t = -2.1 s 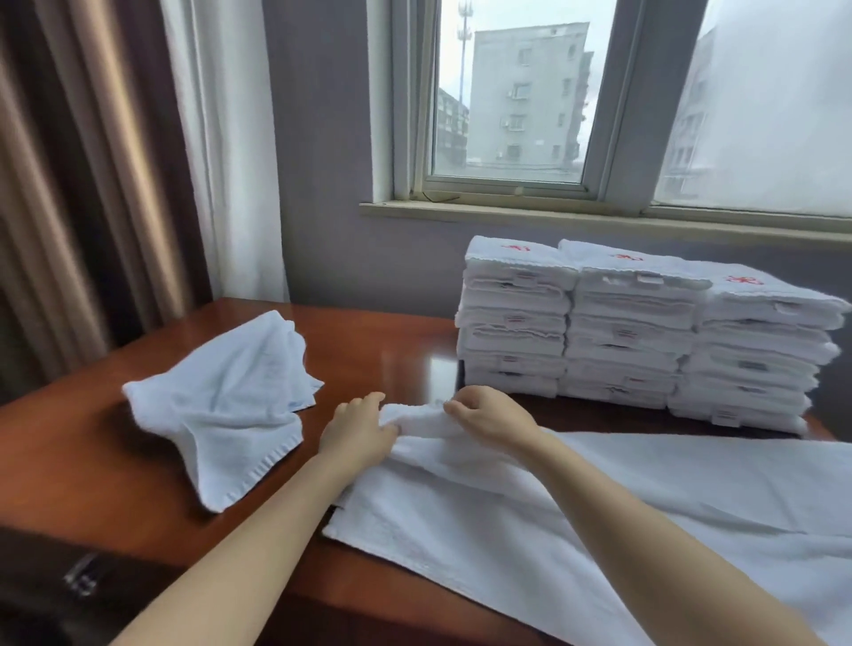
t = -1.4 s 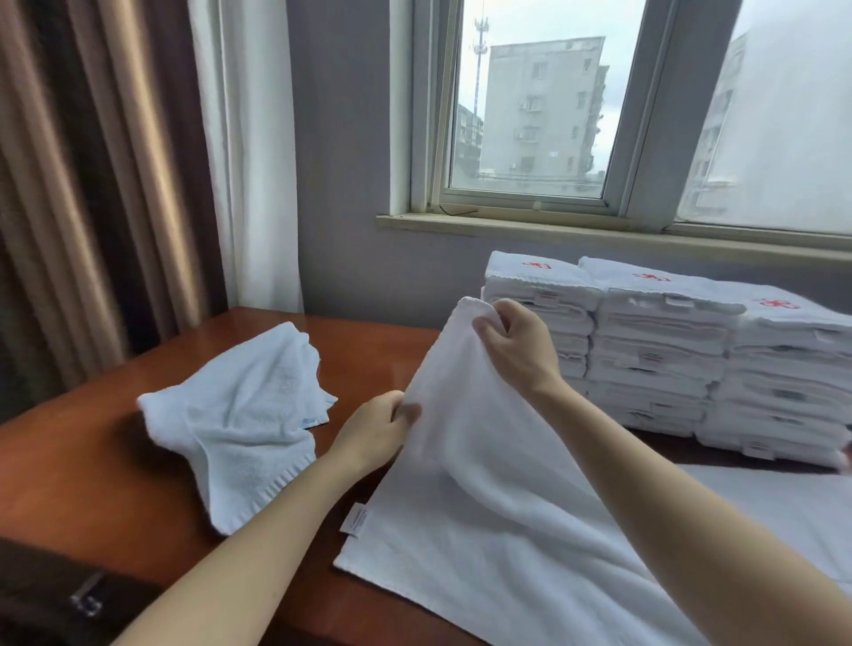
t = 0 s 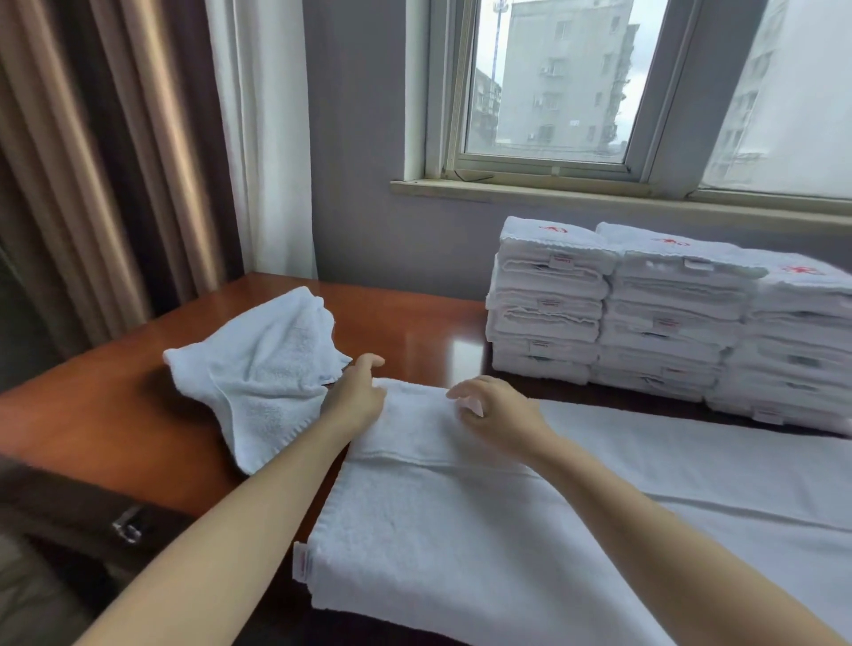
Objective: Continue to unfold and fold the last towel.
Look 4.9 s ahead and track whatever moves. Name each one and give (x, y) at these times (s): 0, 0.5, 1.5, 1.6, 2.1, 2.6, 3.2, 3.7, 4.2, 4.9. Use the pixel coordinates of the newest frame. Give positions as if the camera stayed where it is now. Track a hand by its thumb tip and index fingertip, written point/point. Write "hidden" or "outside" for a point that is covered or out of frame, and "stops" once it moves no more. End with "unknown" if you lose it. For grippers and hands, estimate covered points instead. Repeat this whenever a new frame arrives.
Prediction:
white towel with purple flower logo: (599, 519) (629, 524) (629, 524) (629, 524) (649, 571) (667, 499) (588, 450) (574, 463) (552, 470) (589, 489)
left hand: (379, 388)/(379, 362) (454, 426)/(449, 397) (429, 481)/(437, 445) (426, 508)/(438, 467) (376, 601)/(388, 579) (411, 423)/(410, 427) (411, 383)/(439, 362) (448, 412)/(450, 385) (480, 433)/(491, 407) (728, 570)/(756, 574)
right hand: (465, 409)/(447, 397) (499, 427)/(489, 418) (474, 495)/(467, 461) (466, 523)/(454, 475) outside/(446, 569) (549, 441)/(541, 444) (513, 393)/(510, 397) (495, 400)/(492, 404) (546, 451)/(535, 423) (815, 641)/(793, 587)

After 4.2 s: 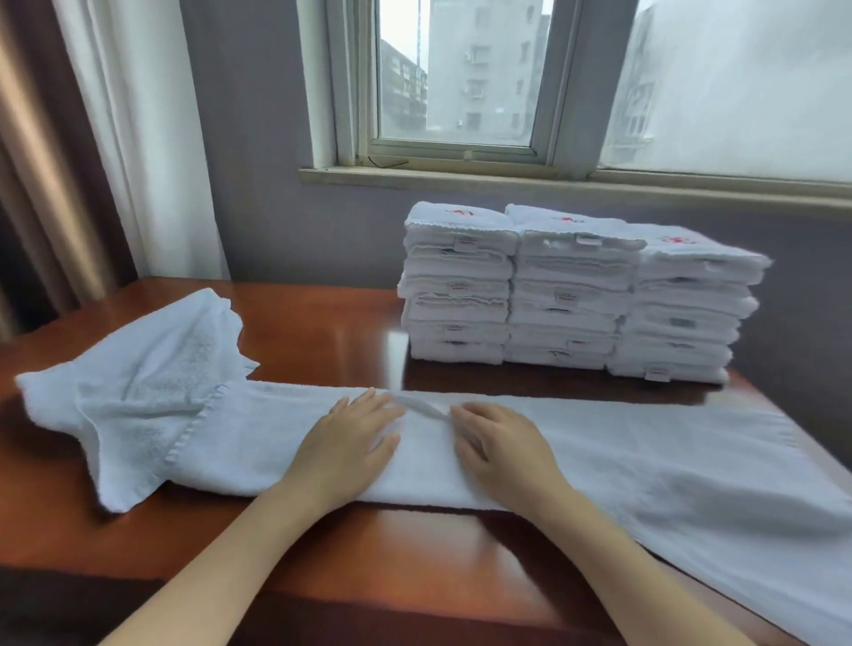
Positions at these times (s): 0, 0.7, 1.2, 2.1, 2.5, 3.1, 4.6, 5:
white towel with purple flower logo: (466, 453) (494, 468) (516, 465) (557, 440) (557, 440) (461, 452) (389, 446) (430, 452)
left hand: (394, 426)/(406, 397) (622, 524)/(646, 523) (649, 450)/(643, 450) (674, 445)/(678, 414) (705, 490)/(683, 412) (644, 356)/(672, 368) (514, 433)/(505, 390) (564, 456)/(531, 393)
right hand: (461, 435)/(451, 408) (692, 575)/(676, 529) (829, 534)/(774, 483) (698, 432)/(705, 408) (734, 425)/(760, 418) (685, 360)/(704, 293) (538, 426)/(544, 390) (570, 431)/(569, 389)

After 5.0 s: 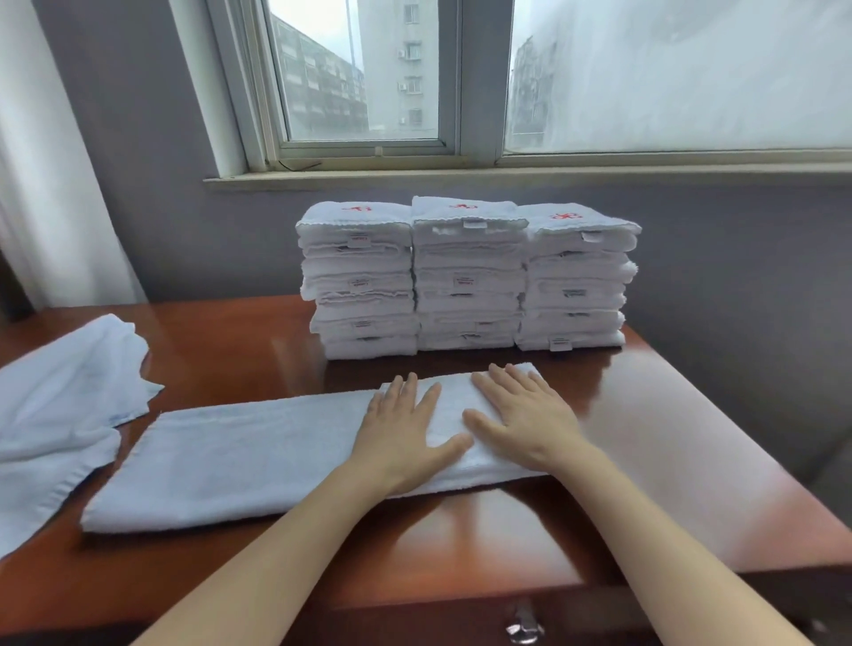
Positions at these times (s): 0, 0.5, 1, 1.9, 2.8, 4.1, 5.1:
white towel with purple flower logo: (333, 450) (361, 447) (401, 441) (375, 440) (475, 407) (492, 423) (411, 453)
left hand: (464, 434)/(436, 378) (420, 428)/(418, 389) (250, 447)/(244, 409) (195, 433)/(175, 409) (451, 333)/(449, 315) (530, 453)/(484, 372) (357, 432)/(337, 393)
right hand: (469, 409)/(473, 369) (503, 406)/(503, 381) (283, 450)/(289, 404) (251, 452)/(256, 415) (515, 364)/(499, 335) (531, 378)/(517, 360) (469, 444)/(466, 385)

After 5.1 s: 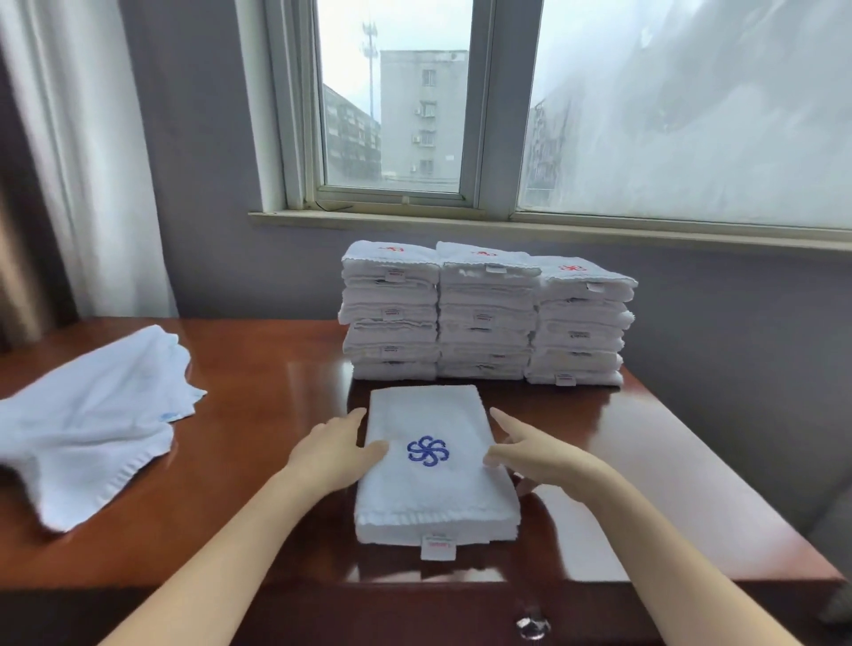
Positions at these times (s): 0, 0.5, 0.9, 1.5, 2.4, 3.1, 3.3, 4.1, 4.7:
white towel with purple flower logo: (433, 464) (431, 455) (434, 455) (522, 303) (544, 277) (554, 263) stops
white towel with red flower logo: (96, 420) (96, 420) (96, 420) (96, 420) (96, 420) (96, 420) (96, 420) (96, 420) (119, 408)
left hand: (385, 442)/(366, 408) (368, 489)/(378, 423) (368, 493)/(388, 410) (475, 319)/(504, 239) (538, 259)/(550, 240) (530, 271)/(527, 257) (451, 309)/(455, 293) (120, 491)/(120, 445) (109, 424)/(90, 447)
right hand: (485, 458)/(482, 407) (490, 477)/(474, 411) (493, 487)/(471, 412) (612, 324)/(603, 246) (618, 263)/(599, 249) (563, 264)/(551, 244) (483, 299)/(466, 275) (181, 438)/(159, 412) (151, 440)/(145, 432)

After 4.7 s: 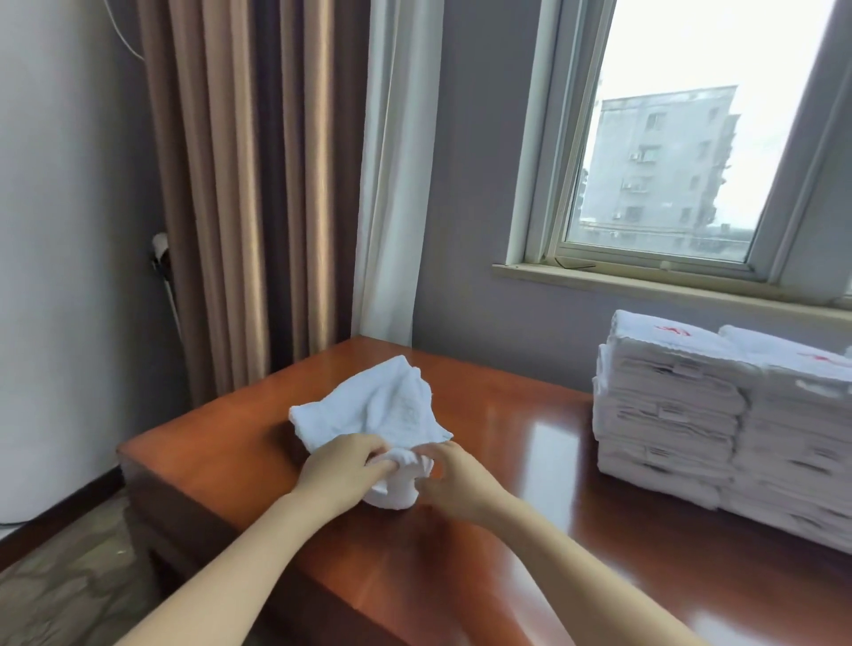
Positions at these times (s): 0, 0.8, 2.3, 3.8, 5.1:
white towel with red flower logo: (375, 424) (520, 479) outside outside (692, 599)
left hand: (397, 456)/(380, 471) (714, 436)/(694, 450) (711, 546)/(728, 552) outside (538, 436)/(564, 369)
right hand: (421, 480)/(414, 467) (768, 410)/(756, 412) outside outside (554, 378)/(548, 379)

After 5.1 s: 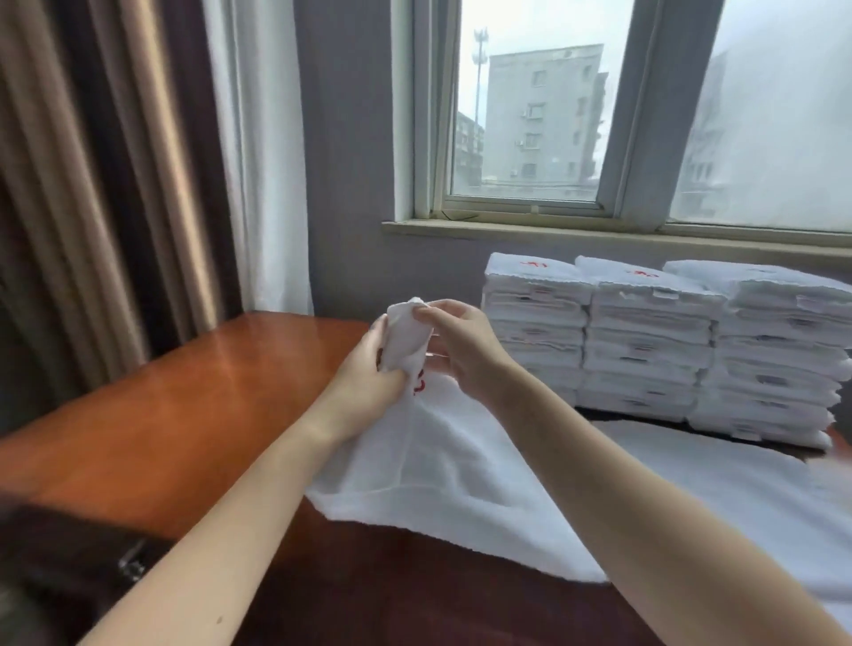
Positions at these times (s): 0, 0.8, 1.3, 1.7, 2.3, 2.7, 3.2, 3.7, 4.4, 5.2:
white towel with red flower logo: (546, 480) (474, 545) (474, 545) (501, 538) (503, 546) (508, 563) (533, 562) (555, 552) (578, 501) (553, 543)
left hand: (403, 370)/(420, 305) (348, 428)/(346, 385) (507, 471)/(494, 434) (518, 452)/(507, 419) (518, 459)/(517, 435) (535, 438)/(513, 456) (577, 472)/(577, 409) (555, 433)/(547, 425) (561, 368)/(542, 376) (579, 448)/(571, 449)
right hand: (414, 316)/(408, 317) (433, 431)/(412, 426) (592, 477)/(583, 453) (601, 459)/(595, 430) (609, 470)/(601, 441) (678, 470)/(678, 471) (680, 481)/(643, 457) (704, 473)/(703, 468) (715, 391)/(709, 384) (799, 442)/(768, 439)

